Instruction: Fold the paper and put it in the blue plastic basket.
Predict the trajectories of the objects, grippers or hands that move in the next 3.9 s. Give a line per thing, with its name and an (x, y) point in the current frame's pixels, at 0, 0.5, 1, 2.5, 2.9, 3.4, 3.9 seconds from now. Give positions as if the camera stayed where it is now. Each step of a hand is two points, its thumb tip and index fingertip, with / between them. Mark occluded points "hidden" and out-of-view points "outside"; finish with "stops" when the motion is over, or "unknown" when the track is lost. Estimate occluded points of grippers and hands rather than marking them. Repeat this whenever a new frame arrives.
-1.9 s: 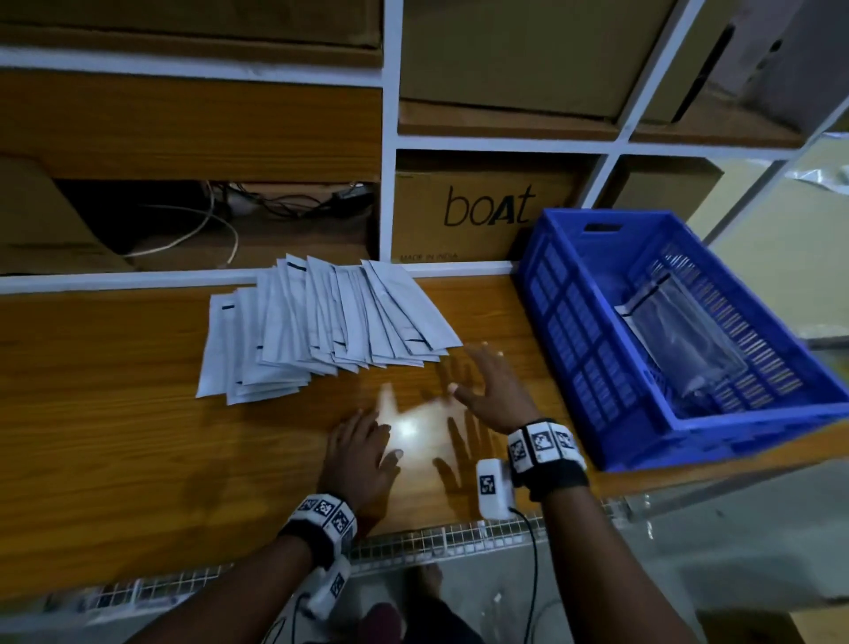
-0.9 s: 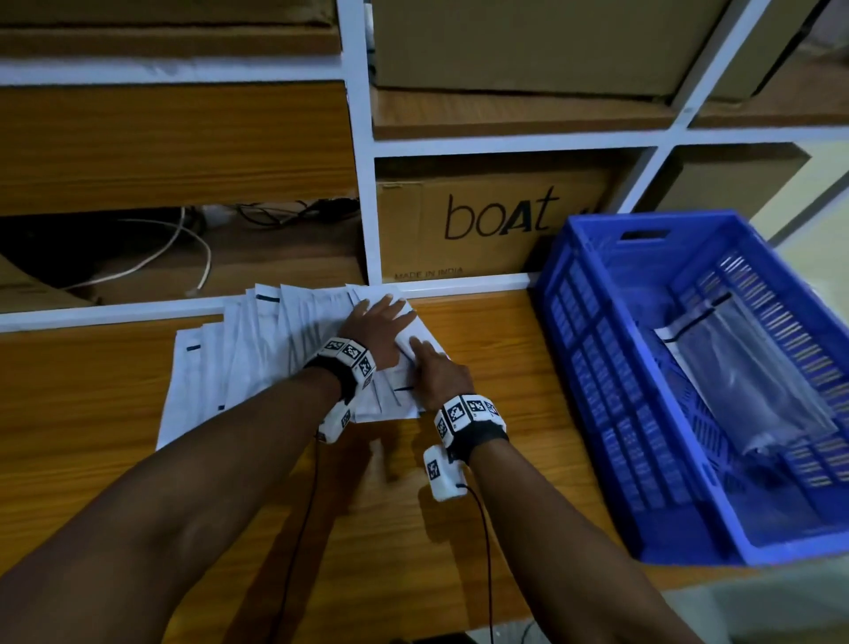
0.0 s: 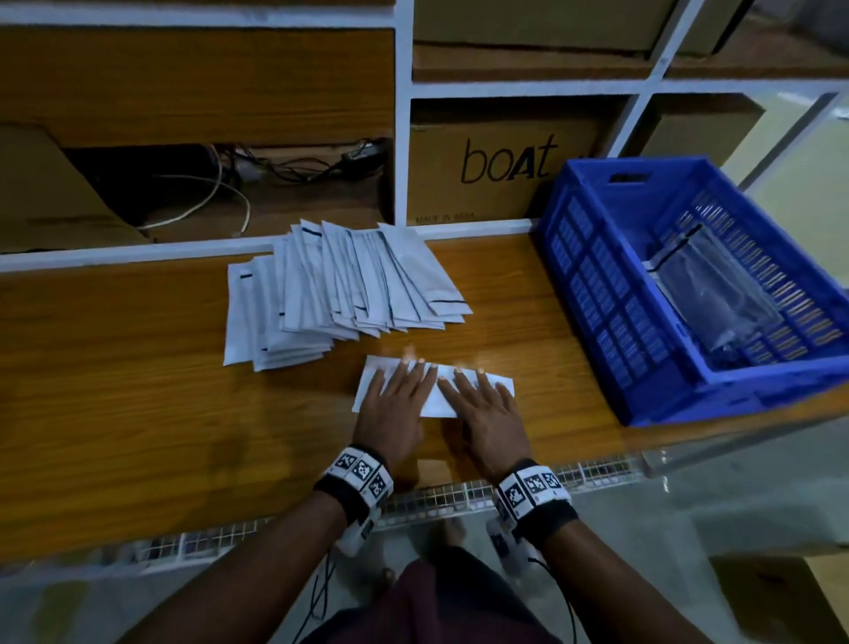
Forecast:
white paper envelope: (434, 389) (446, 412) (450, 408) (452, 415) stops
left hand: (413, 414)/(432, 366) (433, 446)/(432, 399) (434, 424)/(433, 392) (439, 435)/(424, 398) (440, 436)/(433, 399) (441, 434)/(432, 399) (431, 416)/(427, 377)
right hand: (455, 423)/(444, 380) (452, 424)/(453, 391) (454, 422)/(452, 391) (461, 425)/(463, 391) (459, 421)/(461, 388) (451, 431)/(445, 397) (473, 422)/(465, 380)

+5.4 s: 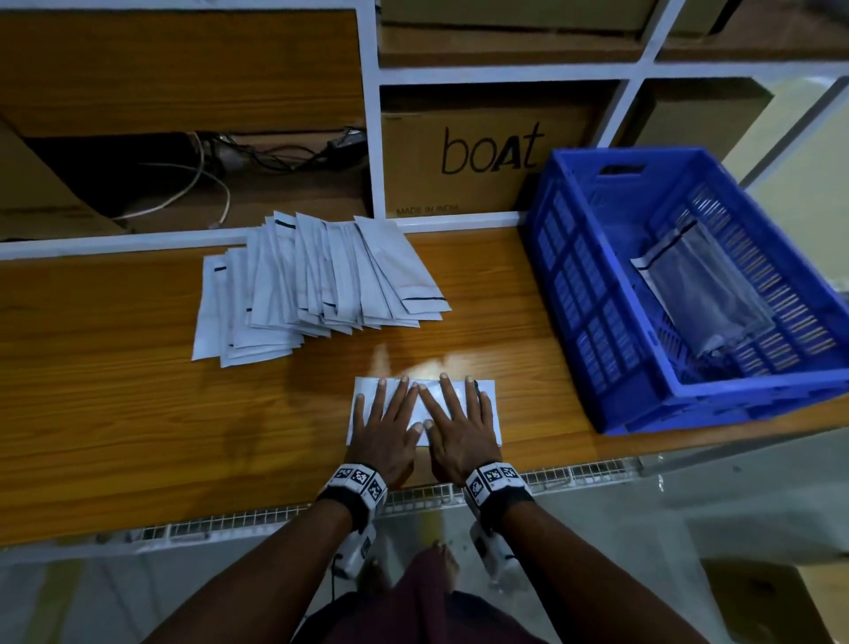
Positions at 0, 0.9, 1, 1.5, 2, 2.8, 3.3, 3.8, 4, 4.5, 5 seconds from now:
white paper envelope: (423, 409) (425, 410) (425, 410) (423, 410) (423, 410) (423, 412) (427, 412) (442, 397) (456, 368) (605, 196) (691, 221)
left hand: (420, 422)/(413, 384) (415, 425)/(405, 385) (414, 424)/(399, 382) (414, 431)/(400, 389) (413, 428)/(403, 386) (416, 440)/(410, 394) (408, 416)/(407, 387) (403, 432)/(366, 386) (401, 433)/(380, 400) (399, 427)/(378, 393) (400, 428)/(373, 392)
right hand: (429, 420)/(426, 384) (419, 434)/(416, 398) (419, 433)/(417, 399) (418, 426)/(421, 385) (432, 427)/(432, 390) (421, 435)/(428, 388) (420, 430)/(411, 387) (444, 402)/(422, 368) (476, 371)/(437, 329) (660, 240)/(633, 173) (703, 247)/(705, 245)

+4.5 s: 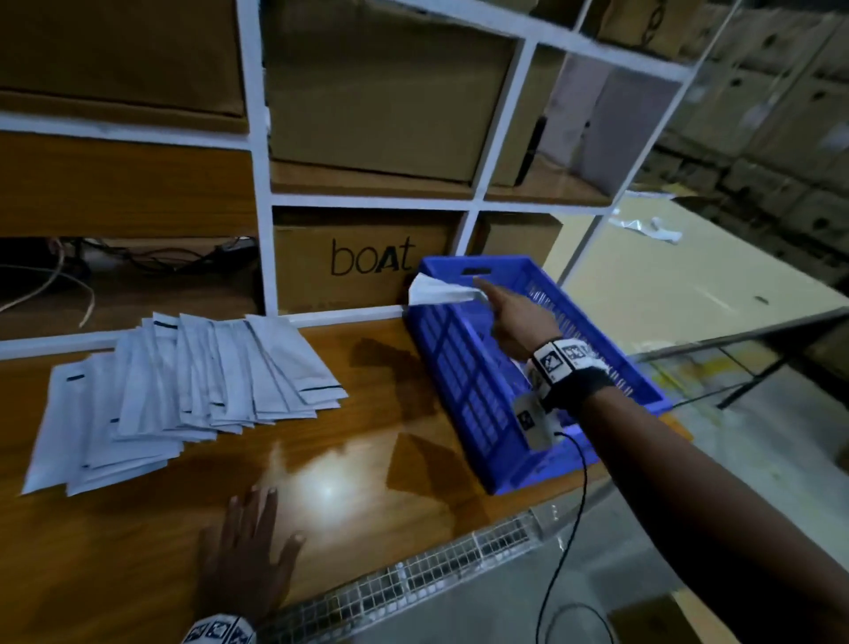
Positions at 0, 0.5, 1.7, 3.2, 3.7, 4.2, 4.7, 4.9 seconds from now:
white paper envelope: (458, 293) (524, 311) (534, 353) (540, 360) stops
left hand: (299, 526)/(273, 494) (300, 529)/(267, 496) (290, 545)/(262, 503) (297, 538)/(267, 498) (299, 528)/(269, 495) (292, 472)/(281, 432) (266, 369)/(276, 333) (268, 362)/(283, 325)
right hand: (502, 324)/(476, 277) (538, 327)/(540, 325) (539, 378)/(525, 358) (524, 374)/(508, 330) (520, 312)/(526, 267) (350, 455)/(363, 408) (287, 375)/(305, 357) (281, 368)/(302, 349)

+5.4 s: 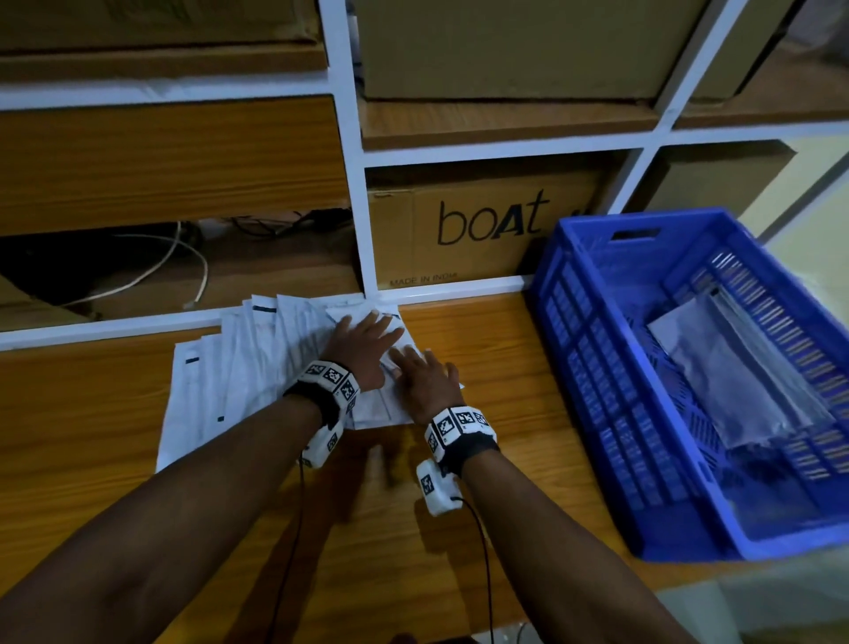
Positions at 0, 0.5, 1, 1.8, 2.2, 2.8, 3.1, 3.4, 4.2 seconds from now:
white paper envelope: (398, 351) (409, 415) (404, 541) (419, 551) stops
left hand: (381, 371)/(401, 324) (389, 434)/(404, 385) (381, 587)/(407, 525) (404, 583)/(396, 529) (406, 579)/(396, 527) (399, 592)/(396, 533) (391, 577)/(375, 518) (393, 584)/(387, 528) (378, 558)/(381, 506)
right hand: (402, 375)/(393, 348) (421, 454)/(412, 403) (425, 601)/(421, 538) (419, 591)/(417, 538) (418, 583)/(419, 532) (405, 597)/(404, 543) (408, 594)/(408, 538) (418, 575)/(415, 525) (442, 565)/(428, 510)

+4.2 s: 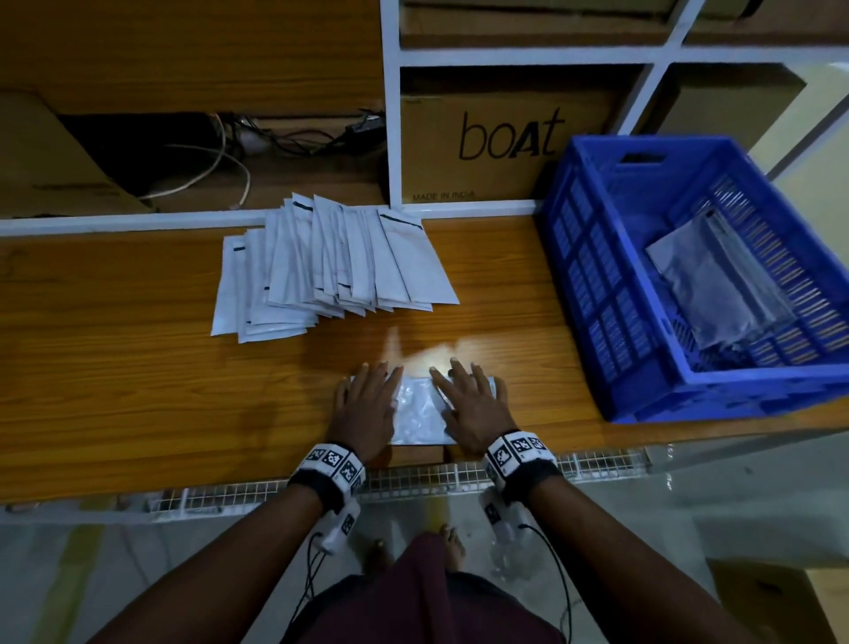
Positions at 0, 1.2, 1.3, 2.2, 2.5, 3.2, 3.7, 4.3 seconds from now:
left hand: (393, 401)/(397, 364) (418, 417)/(419, 382) (419, 418)/(417, 386) (413, 413)/(410, 381) (413, 414)/(410, 379) (412, 412)/(411, 380) (414, 419)/(407, 381) (416, 420)/(413, 384)
right hand: (445, 408)/(436, 368) (437, 430)/(432, 396) (432, 419)/(428, 382) (426, 414)/(428, 380) (437, 411)/(440, 376) (422, 416)/(424, 380) (426, 413)/(428, 376) (419, 421)/(427, 379)

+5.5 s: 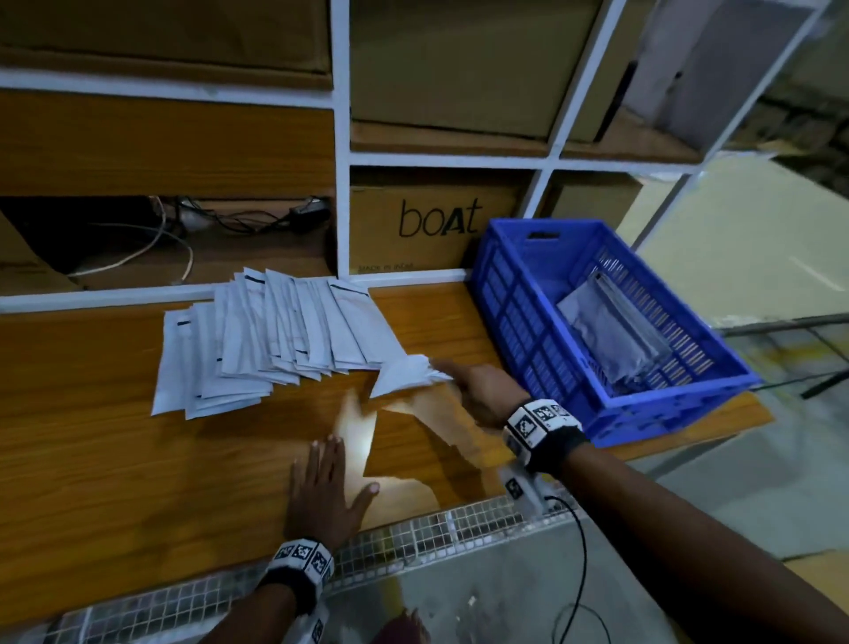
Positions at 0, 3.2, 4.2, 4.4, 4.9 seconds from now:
white paper envelope: (422, 376) (601, 323) stops
left hand: (377, 484)/(342, 453) (384, 477)/(344, 469) (366, 472)/(341, 431) (357, 437)/(341, 399) (350, 334)/(352, 304)
right hand: (465, 393)/(433, 363) (598, 344)/(573, 313) (458, 369)/(476, 321) (400, 409)/(411, 369) (353, 339)/(368, 318)

